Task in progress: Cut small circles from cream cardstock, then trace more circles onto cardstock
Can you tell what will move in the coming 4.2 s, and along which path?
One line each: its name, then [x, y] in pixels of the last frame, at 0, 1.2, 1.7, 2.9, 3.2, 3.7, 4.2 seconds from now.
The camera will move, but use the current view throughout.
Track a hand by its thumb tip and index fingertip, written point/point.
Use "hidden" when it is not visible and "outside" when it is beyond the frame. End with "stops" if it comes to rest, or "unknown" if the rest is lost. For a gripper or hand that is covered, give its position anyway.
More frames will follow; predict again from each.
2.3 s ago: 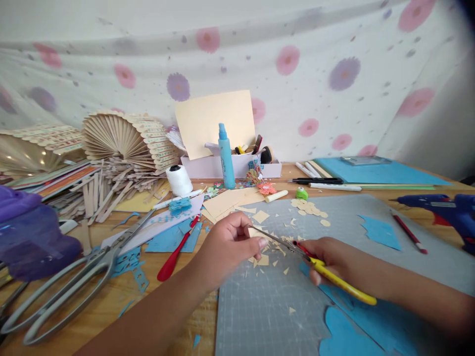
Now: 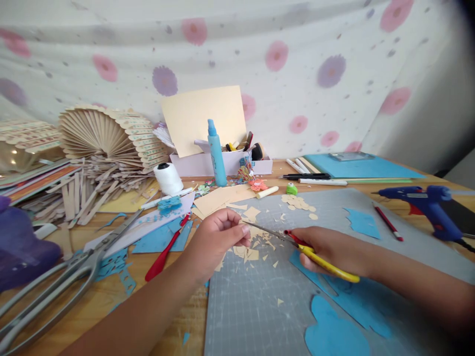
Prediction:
small cream cardstock circle: [244, 226] [244, 230] [245, 236] [241, 239] [238, 224] [240, 225] [243, 227]
left hand: [251, 226]/[241, 229] [252, 232]/[240, 235] [250, 240]/[236, 240] [243, 243]/[236, 240] [242, 225]/[236, 228] [245, 228]/[237, 231] [248, 230]/[240, 234]
right hand: [299, 262]/[306, 259] [297, 266]/[304, 265] [294, 269]/[302, 261] [297, 266]/[303, 264] [295, 259]/[296, 262] [300, 266]/[303, 264] [295, 264]/[300, 263]

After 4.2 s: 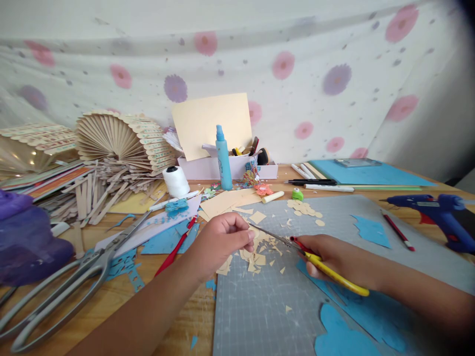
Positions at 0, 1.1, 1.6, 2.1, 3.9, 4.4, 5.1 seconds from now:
yellow and red handled scissors: [308, 256] [309, 258] [310, 253] [308, 255] [336, 200] [341, 207] [334, 213]
small cream cardstock circle: [252, 230] [254, 235] [250, 230] [248, 221] hidden hidden hidden
right hand: [303, 270]/[309, 270] [307, 272]/[308, 276] [309, 274]/[309, 267] [304, 274]/[301, 267] [318, 193]/[307, 194] [332, 202]/[325, 220] [320, 214]/[319, 229]

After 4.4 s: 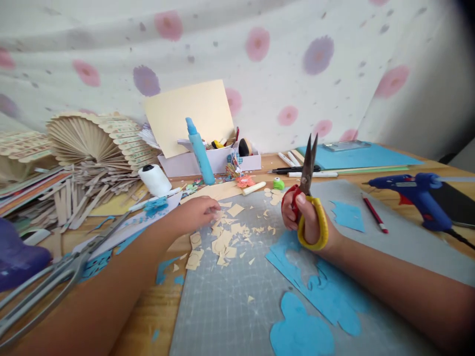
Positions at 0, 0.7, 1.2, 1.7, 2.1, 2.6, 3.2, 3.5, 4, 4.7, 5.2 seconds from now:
yellow and red handled scissors: [305, 198] [298, 205] [279, 230] [278, 226] [281, 232] [278, 237] [278, 244] [278, 245] [279, 245] [278, 236] [277, 237]
small cream cardstock piece: hidden [219, 200] [220, 223] [218, 219] [225, 217] [220, 214] [225, 224] [225, 225] [228, 229] [221, 220] [220, 215]
left hand: [221, 217]/[224, 216] [216, 202]/[216, 206] [216, 227]/[216, 225] [220, 225]/[211, 232] [226, 225]/[217, 228] [223, 219]/[216, 212] [228, 228]/[229, 230] [231, 229]/[230, 231] [233, 232]/[229, 237] [222, 223]/[215, 223] [216, 215]/[215, 219]
right hand: [294, 194]/[293, 211] [283, 206]/[287, 222] [268, 243]/[271, 232] [270, 230]/[279, 223] [274, 244]/[280, 233] [271, 247]/[278, 237] [265, 255]/[274, 246] [266, 257]/[272, 247] [267, 258]/[271, 253] [268, 252]/[271, 247] [265, 250]/[270, 244]

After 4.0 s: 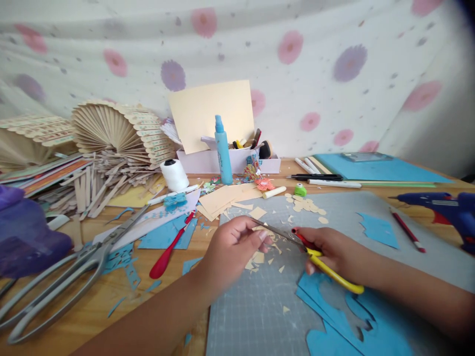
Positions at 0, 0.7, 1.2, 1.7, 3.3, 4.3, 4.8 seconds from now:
yellow and red handled scissors: [310, 252] [311, 242] [310, 244] hidden [309, 252] hidden hidden
small cream cardstock piece: [263, 231] [256, 221] [254, 216] [257, 224] [255, 224] [246, 215] [254, 225]
left hand: [269, 235]/[265, 239] [257, 224]/[249, 224] [251, 216]/[248, 219] [258, 225]/[255, 227] [259, 226]/[255, 230] [254, 218]/[247, 228] [267, 230]/[254, 237]

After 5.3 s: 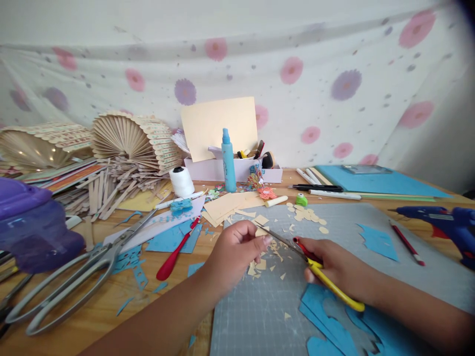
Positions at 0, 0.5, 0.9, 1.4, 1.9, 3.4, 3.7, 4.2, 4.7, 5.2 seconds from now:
yellow and red handled scissors: hidden [311, 259] [313, 263] [314, 267] [314, 269] [310, 262] [309, 262] [310, 267] [312, 266] [311, 254]
small cream cardstock piece: [262, 232] [262, 234] [260, 235] [260, 241] [259, 248] [257, 226] [256, 223] [261, 234] [264, 236] [260, 225]
left hand: [271, 238]/[257, 246] [270, 238]/[257, 247] [267, 242]/[260, 246] [264, 251]/[258, 248] [265, 257]/[253, 250] [261, 230]/[252, 229] [262, 227]/[249, 228] [273, 238]/[256, 241] [272, 242]/[255, 244] [261, 227]/[254, 226]

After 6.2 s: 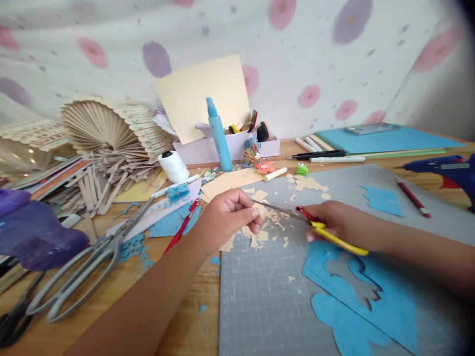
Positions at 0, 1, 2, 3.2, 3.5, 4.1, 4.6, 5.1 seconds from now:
yellow and red handled scissors: [314, 224] [324, 200] [335, 167] [325, 186] [323, 192] [313, 215] [311, 224] [312, 225]
small cream cardstock piece: [258, 209] [306, 195] [323, 180] hidden hidden hidden hidden hidden
small cream cardstock scrap: hidden hidden hidden [252, 222] [252, 215] [253, 201] [250, 201] [259, 205]
left hand: [262, 211]/[251, 214] [260, 203]/[260, 210] [253, 203]/[252, 207] [254, 222]/[249, 229] [253, 216]/[250, 228] [254, 202]/[246, 204] [253, 197]/[243, 201] [262, 202]/[249, 208]
right hand: [299, 235]/[314, 234] [301, 210]/[307, 214] [320, 178]/[329, 178] [306, 193]/[311, 195] [305, 201]/[308, 201] [302, 222]/[306, 223] [301, 238]/[313, 235] [303, 239]/[309, 236]

